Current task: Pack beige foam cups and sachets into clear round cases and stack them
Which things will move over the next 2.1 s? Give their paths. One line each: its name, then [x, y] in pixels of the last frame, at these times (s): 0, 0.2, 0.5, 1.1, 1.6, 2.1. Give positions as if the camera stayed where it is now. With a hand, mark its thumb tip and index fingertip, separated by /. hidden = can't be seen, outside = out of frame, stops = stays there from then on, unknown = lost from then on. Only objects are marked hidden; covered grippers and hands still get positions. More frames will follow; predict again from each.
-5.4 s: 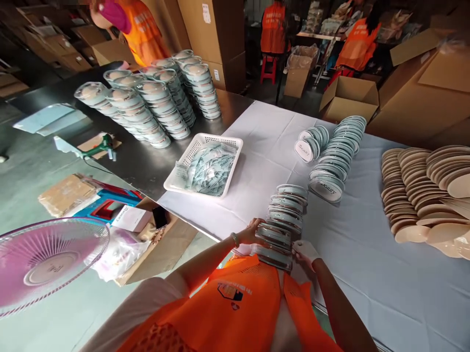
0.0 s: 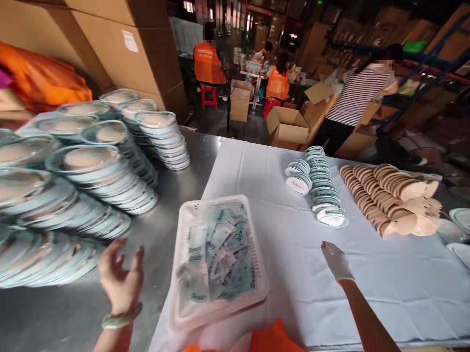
short stack of clear round cases: [298, 177] [298, 177] [302, 177] [284, 214] [305, 274] [308, 276]
short stack of clear round cases: [328, 208] [328, 208] [328, 208] [328, 208] [329, 210] [311, 227]
left hand: [147, 247]/[134, 236] [253, 231]/[245, 223] [325, 241]/[316, 226] [307, 232]/[300, 213] [321, 293]/[306, 266] [326, 281]/[305, 262]
right hand: [323, 244]/[322, 241] [350, 238]/[347, 235] [321, 185]/[323, 174] [293, 201]/[291, 193] [335, 207]/[334, 200] [316, 224]/[315, 219]

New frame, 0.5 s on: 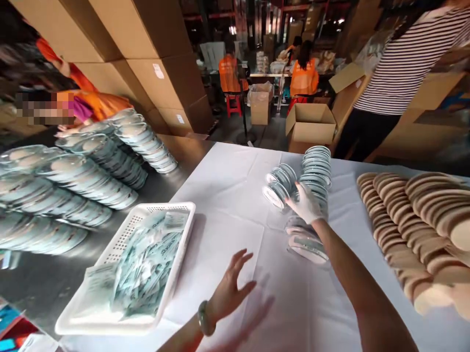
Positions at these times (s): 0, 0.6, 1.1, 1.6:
short stack of clear round cases: [281, 186] [253, 229] [250, 319] [253, 324]
short stack of clear round cases: [308, 238] [308, 238] [307, 236] [273, 255]
left hand: [252, 281]/[252, 256] [260, 260]/[252, 233] outside/[228, 310] [246, 346]/[234, 303]
right hand: [286, 198]/[296, 183] [248, 215]/[253, 204] [305, 232]/[308, 221] [269, 252]/[272, 244]

